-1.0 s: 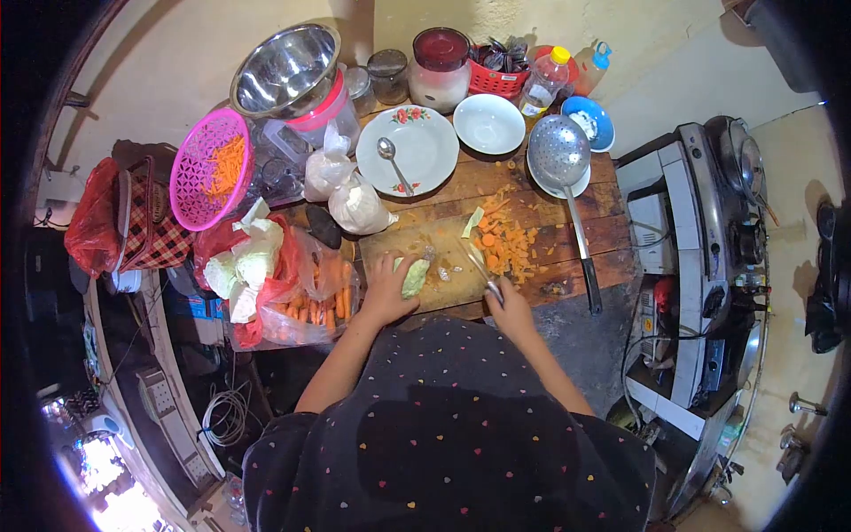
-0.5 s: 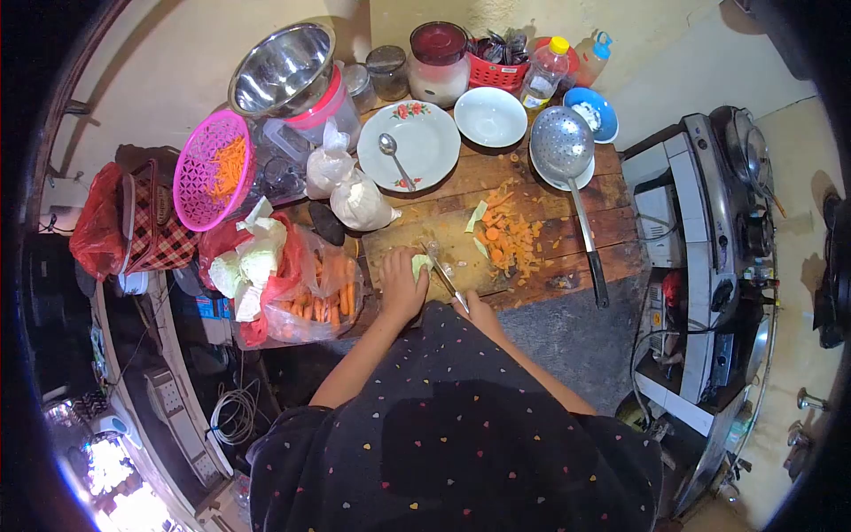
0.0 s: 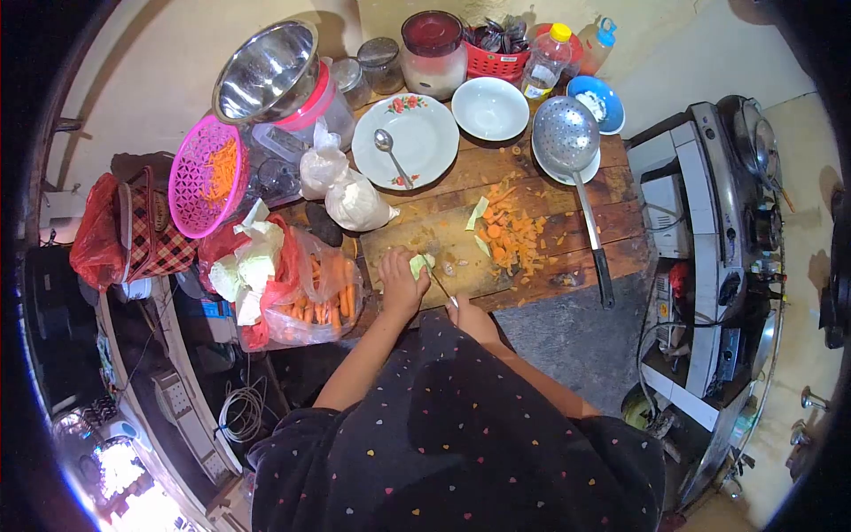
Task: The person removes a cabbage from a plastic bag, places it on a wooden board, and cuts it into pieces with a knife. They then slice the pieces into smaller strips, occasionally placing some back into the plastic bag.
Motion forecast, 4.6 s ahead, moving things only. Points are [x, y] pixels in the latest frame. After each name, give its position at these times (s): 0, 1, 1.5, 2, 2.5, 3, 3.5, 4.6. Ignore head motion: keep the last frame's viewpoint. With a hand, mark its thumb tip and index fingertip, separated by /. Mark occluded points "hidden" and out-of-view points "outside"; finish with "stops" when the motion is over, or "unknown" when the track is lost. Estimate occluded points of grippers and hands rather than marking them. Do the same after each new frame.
right hand: [446, 306]/[459, 305] [451, 307]/[463, 302] [438, 290]/[445, 284] [449, 307]/[461, 304] [441, 295]/[452, 293] [447, 309]/[460, 305] [446, 301]/[458, 297] [438, 304]/[452, 303]

